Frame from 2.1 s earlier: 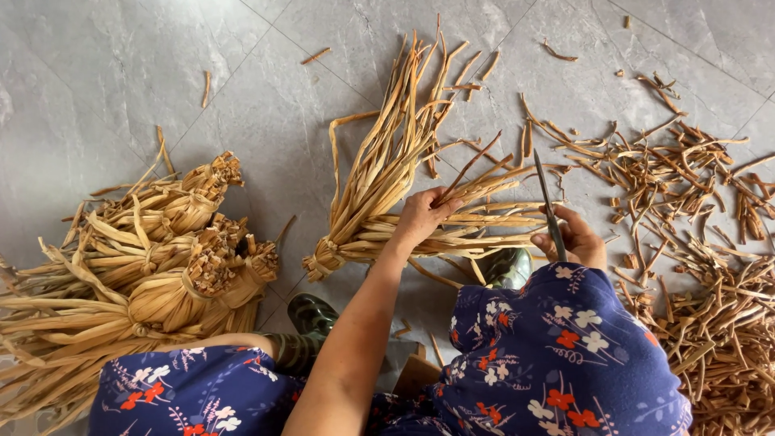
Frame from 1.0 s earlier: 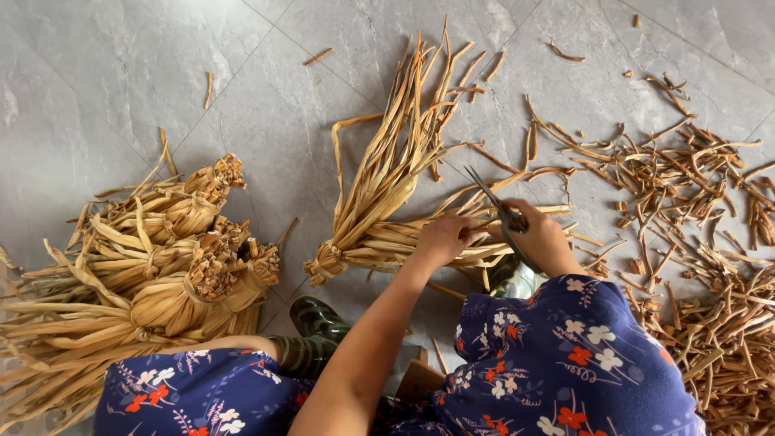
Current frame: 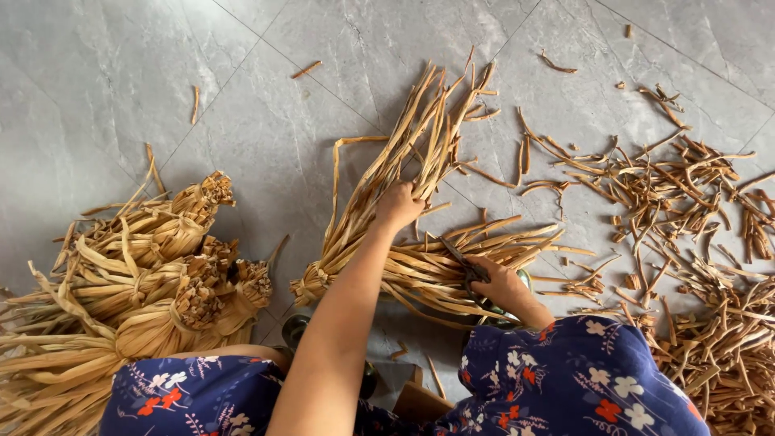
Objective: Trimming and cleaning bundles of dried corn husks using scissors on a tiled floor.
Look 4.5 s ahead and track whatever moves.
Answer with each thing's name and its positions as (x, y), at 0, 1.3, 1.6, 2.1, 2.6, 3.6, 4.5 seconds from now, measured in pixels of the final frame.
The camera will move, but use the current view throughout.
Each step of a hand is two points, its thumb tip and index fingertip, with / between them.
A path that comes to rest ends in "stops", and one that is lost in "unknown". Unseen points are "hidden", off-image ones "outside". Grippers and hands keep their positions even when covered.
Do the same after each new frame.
dark metal scissors: (469, 268) (587, 241) (653, 278) (695, 286) (612, 244) (494, 253) (502, 293)
tied bundle of dried husks: (394, 236) (458, 248) (465, 255) (468, 244) (456, 230) (450, 240) (452, 259)
left hand: (420, 203)/(413, 200) (488, 230)/(486, 221) (485, 243)/(483, 231) (496, 229)/(483, 235) (511, 246)/(509, 237) (492, 199)/(467, 150) (446, 211)/(428, 218)
right hand: (474, 286)/(469, 257) (587, 282)/(586, 252) (638, 300)/(646, 245) (674, 312)/(668, 260) (598, 260)/(598, 222) (491, 281)/(505, 255) (503, 309)/(504, 279)

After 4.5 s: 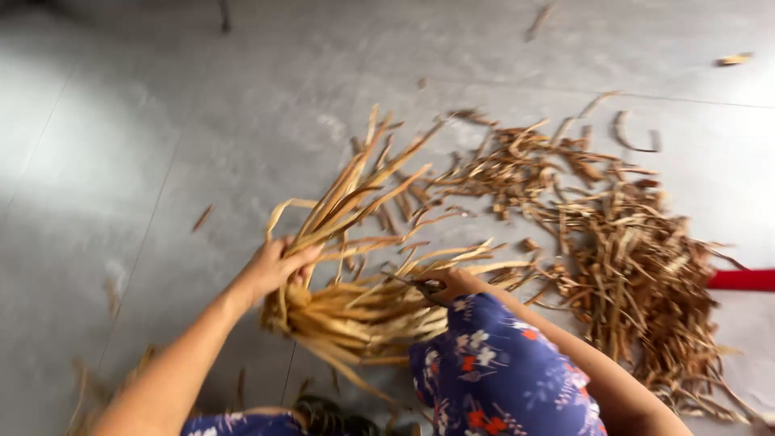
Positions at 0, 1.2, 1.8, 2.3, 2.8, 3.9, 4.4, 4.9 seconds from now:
dark metal scissors: (419, 285) (545, 189) (729, 162) hidden hidden (417, 229) (425, 227) (421, 237)
tied bundle of dried husks: (345, 279) (330, 260) (338, 253) (353, 265) (363, 246) (352, 252) stops
left hand: (317, 247)/(313, 260) (279, 249)/(272, 245) (292, 255)/(294, 251) (311, 244)/(316, 242) (325, 217)/(327, 213) (328, 216)/(335, 217) (327, 218)/(338, 220) (333, 229)/(340, 226)
right hand: (425, 296)/(415, 274) (532, 213)/(526, 171) (726, 152)/(721, 135) unknown

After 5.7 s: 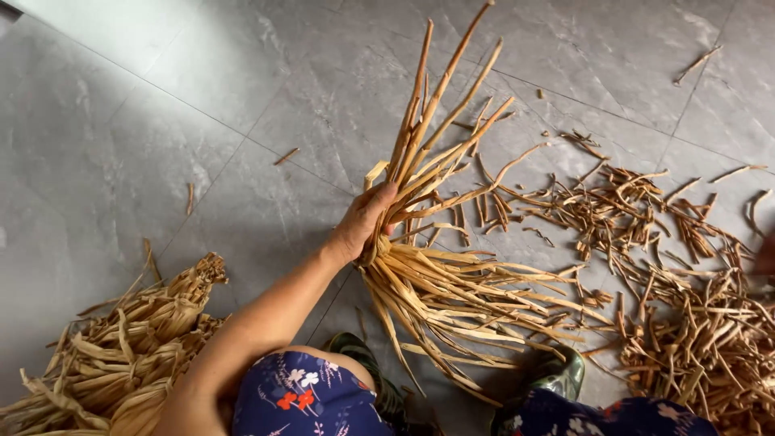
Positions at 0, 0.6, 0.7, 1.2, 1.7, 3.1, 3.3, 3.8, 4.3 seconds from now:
dark metal scissors: (497, 234) (502, 217) (504, 221) (481, 240) (480, 238) (486, 238) (483, 239) (505, 231) (505, 232)
left hand: (393, 189)/(403, 203) (395, 199)/(404, 206) (399, 202)/(405, 207) (406, 207)/(405, 209) (402, 201)/(406, 217) (416, 219)/(409, 227) (417, 220)/(409, 229) (416, 224)/(410, 230) (415, 229)/(412, 229)
right hand: (702, 250)/(691, 229) (492, 232)/(493, 215) (491, 235)/(493, 216) (465, 262)/(476, 222) (464, 261)/(476, 223) (467, 265)/(487, 224) (465, 264)/(485, 224) (483, 254)/(496, 221) (484, 246)/(493, 216)

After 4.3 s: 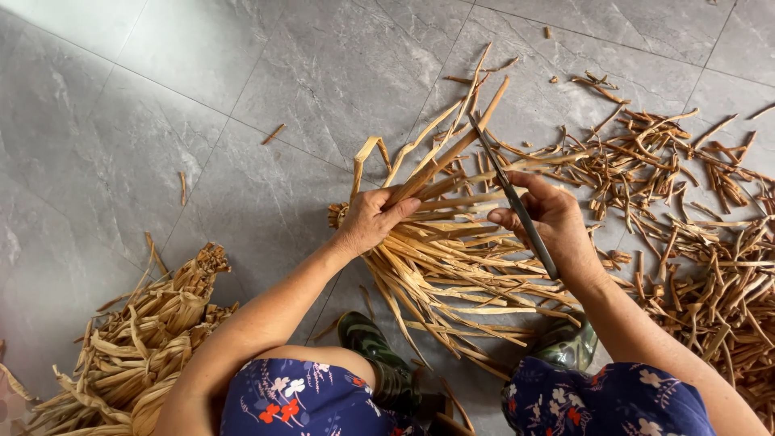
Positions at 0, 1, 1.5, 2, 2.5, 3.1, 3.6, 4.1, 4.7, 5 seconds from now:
dark metal scissors: (513, 199) (527, 198) (533, 190) (533, 191) (556, 185) outside hidden hidden outside (738, 314)
tied bundle of dried husks: (421, 235) (420, 235) (419, 236) (417, 237) (416, 238) (429, 247) (411, 289) (436, 265) (438, 262) (444, 262)
left hand: (416, 205)/(414, 204) (394, 190)/(392, 204) (394, 193)/(393, 203) (398, 198)/(397, 208) (391, 193)/(388, 205) (399, 208)/(383, 206) (385, 244)/(388, 232) (415, 233)/(409, 233) (415, 193)/(412, 195) (426, 201)/(420, 204)
right hand: (492, 216)/(500, 182) (508, 213)/(512, 192) (514, 206)/(526, 179) (512, 211)/(521, 181) (534, 196)/(542, 176) (771, 262)/outside unknown

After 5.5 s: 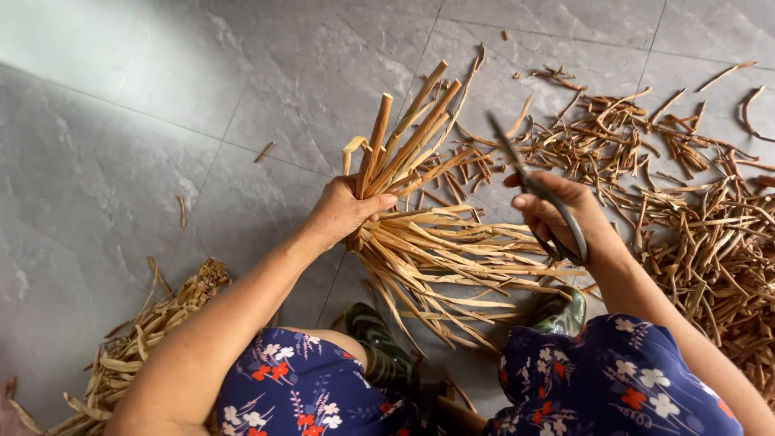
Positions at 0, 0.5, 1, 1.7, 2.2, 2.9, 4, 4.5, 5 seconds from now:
dark metal scissors: (535, 190) (489, 201) (478, 259) (503, 259) (541, 187) (542, 168) (529, 200) (514, 185) (534, 181)
tied bundle of dried husks: (418, 224) (404, 247) (403, 265) (404, 249) (405, 244) (406, 242) (400, 250) (401, 244) (404, 244)
left hand: (392, 202)/(390, 202) (462, 241)/(449, 206) (405, 186)/(369, 178) (415, 157)/(415, 160) (404, 152)/(409, 162) (412, 166)/(413, 174) (417, 180)/(416, 185) (428, 191)/(425, 191) (328, 241)/(356, 199)
right hand: (513, 203)/(508, 189) (480, 210)/(493, 191) (483, 275)/(479, 250) (502, 264)/(501, 245) (530, 197)/(537, 175) (530, 175)/(535, 161) (509, 207)/(522, 178) (498, 194)/(504, 173) (520, 187)/(523, 175)

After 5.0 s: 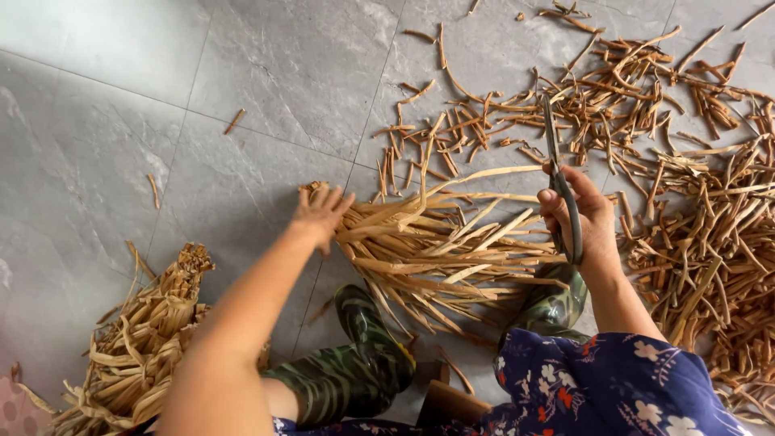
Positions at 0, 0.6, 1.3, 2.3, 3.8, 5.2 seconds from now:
dark metal scissors: (558, 182) (626, 157) (516, 204) (496, 223) (561, 190) (501, 135)
tied bundle of dried husks: (406, 240) (314, 103) (349, 143) (358, 143) (395, 183) (350, 177)
left hand: (322, 244)/(348, 192) (269, 142)/(284, 117) (307, 179)/(336, 184) (361, 202)/(336, 160) (347, 228)/(365, 222) (320, 202)/(317, 163)
right hand: (540, 190)/(544, 171) (612, 168)/(611, 151) (509, 207)/(501, 196) (489, 224)/(484, 219) (547, 198)/(544, 185) (493, 155)/(491, 135)

